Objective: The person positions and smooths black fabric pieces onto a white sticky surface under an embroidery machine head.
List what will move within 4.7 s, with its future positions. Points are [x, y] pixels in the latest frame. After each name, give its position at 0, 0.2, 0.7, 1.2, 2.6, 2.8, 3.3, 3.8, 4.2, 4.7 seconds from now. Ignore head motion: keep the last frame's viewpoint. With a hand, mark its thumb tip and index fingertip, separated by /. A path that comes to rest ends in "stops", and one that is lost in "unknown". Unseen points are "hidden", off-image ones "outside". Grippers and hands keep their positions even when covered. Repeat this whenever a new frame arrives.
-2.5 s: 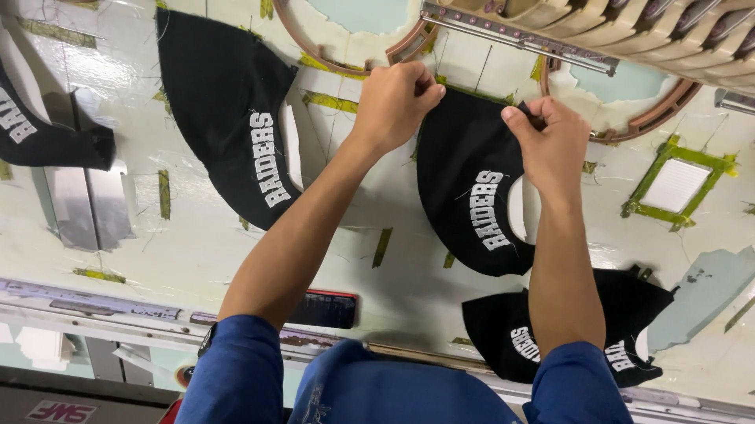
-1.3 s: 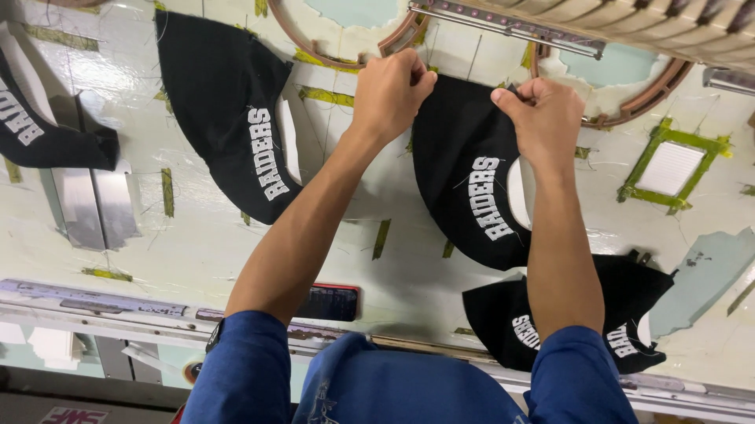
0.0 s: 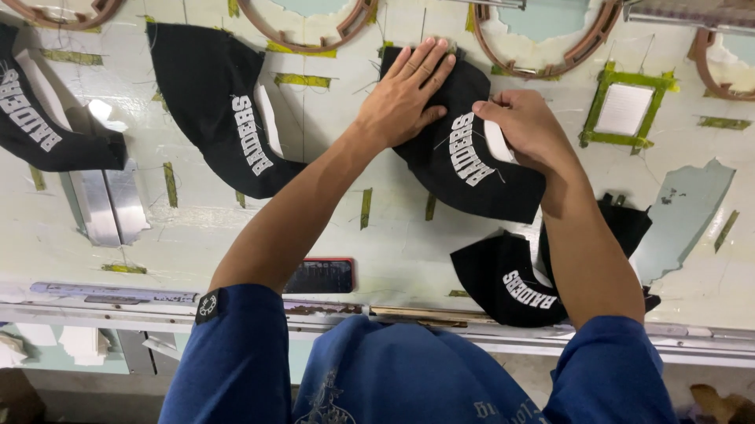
black RAIDERS fabric piece: [454, 141] [456, 146] [457, 145] [452, 155] [457, 137] [452, 140] [455, 106] [466, 124] [462, 151] [458, 149]
left hand: [448, 110]/[455, 59] [450, 119]/[460, 63] [446, 108]/[451, 59] [430, 125]/[424, 59] [424, 102]/[424, 59] [440, 72]/[453, 65] [412, 99]/[454, 65] [438, 86]/[452, 67] [447, 127]/[458, 67] [437, 131]/[449, 75]
right hand: [475, 106]/[492, 127] [476, 113]/[488, 128] [482, 104]/[483, 85] [437, 139]/[441, 77] [480, 145]/[509, 123] [479, 157]/[475, 158] [456, 85]/[466, 78] [490, 119]/[490, 114] [513, 170]/[516, 177] [507, 178]/[510, 186]

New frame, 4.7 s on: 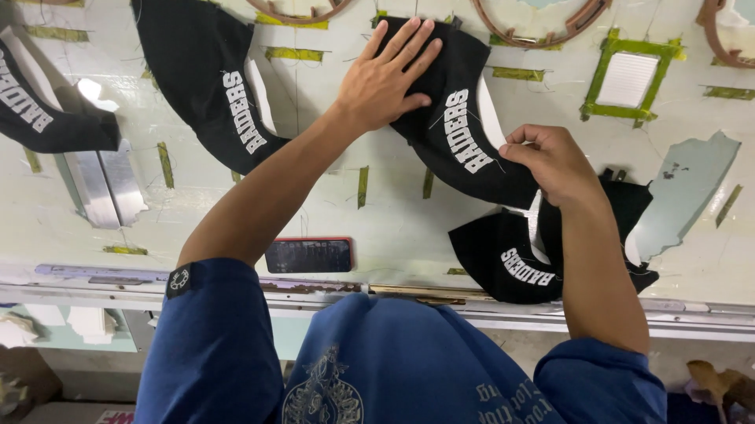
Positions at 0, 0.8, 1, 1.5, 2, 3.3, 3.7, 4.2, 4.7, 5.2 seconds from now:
black RAIDERS fabric piece: [451, 120] [448, 118] [444, 113] [444, 107] [439, 103] [423, 104] stops
black RAIDERS fabric piece: [505, 259] [505, 259] [505, 259] [505, 259] [505, 259] [505, 259] [592, 282] [650, 173] [626, 118] [636, 113]
left hand: [430, 102]/[441, 41] [407, 101]/[405, 30] [409, 114]/[403, 33] [404, 124]/[406, 32] [417, 150]/[412, 66] [462, 184]/[455, 162] [573, 291]/[570, 280] [647, 106]/[639, 86] [617, 38]/[605, 48] [607, 38]/[599, 50]
right hand: [501, 148]/[504, 157] [421, 100]/[426, 22] [419, 101]/[437, 29] [420, 115]/[448, 33] [433, 163]/[459, 114] [600, 231]/[636, 210] [658, 289]/[700, 236] [720, 106]/[721, 76] [679, 53]/[718, 73] [681, 43]/[702, 59]

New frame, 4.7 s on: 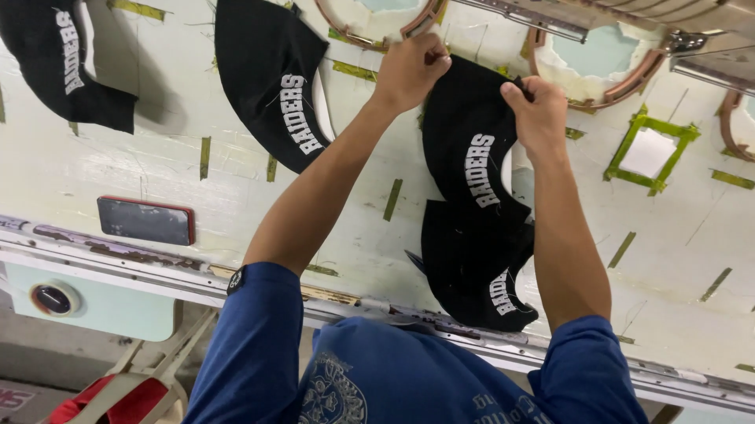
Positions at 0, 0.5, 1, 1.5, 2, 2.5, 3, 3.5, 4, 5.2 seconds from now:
black RAIDERS fabric piece: [466, 141] [475, 138] [469, 141] [468, 139] [469, 141] [477, 145] [491, 146] [483, 151] [485, 157] [482, 145]
left hand: [447, 59]/[438, 67] [442, 59]/[433, 68] [443, 62]/[434, 71] [442, 61]/[434, 70] [443, 63]/[433, 70] [484, 94]/[501, 77] [472, 102]/[500, 79] [489, 132]/[506, 80] [459, 132]/[471, 68] [454, 138]/[466, 66]
right hand: [504, 86]/[528, 108] [508, 78]/[520, 94] [503, 91]/[512, 98] [502, 88]/[511, 96] [503, 89]/[511, 94] [517, 115]/[531, 125] [519, 137]/[531, 130] [531, 140]/[547, 116] [473, 143]/[492, 80] [465, 135]/[484, 67]

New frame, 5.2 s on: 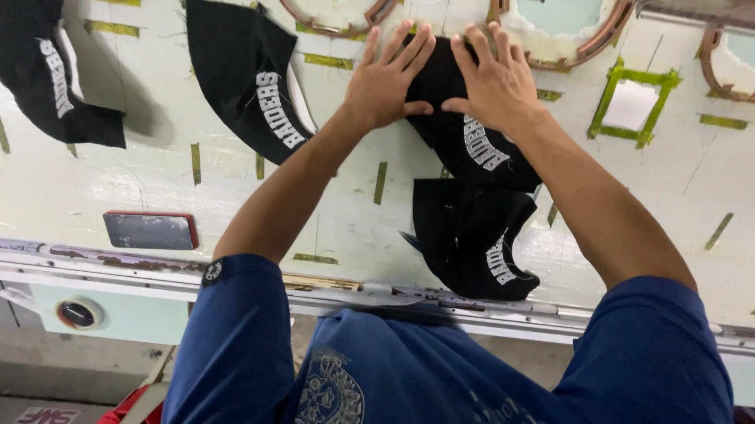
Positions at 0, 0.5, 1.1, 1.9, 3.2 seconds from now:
left hand: [431, 117]/[432, 45] [418, 124]/[417, 49] [408, 110]/[415, 50] [453, 155]/[446, 145] [435, 159]/[426, 172]
right hand: [441, 113]/[450, 43] [445, 112]/[459, 45] [455, 123]/[464, 48] [495, 144]/[509, 135] [491, 155]/[514, 148]

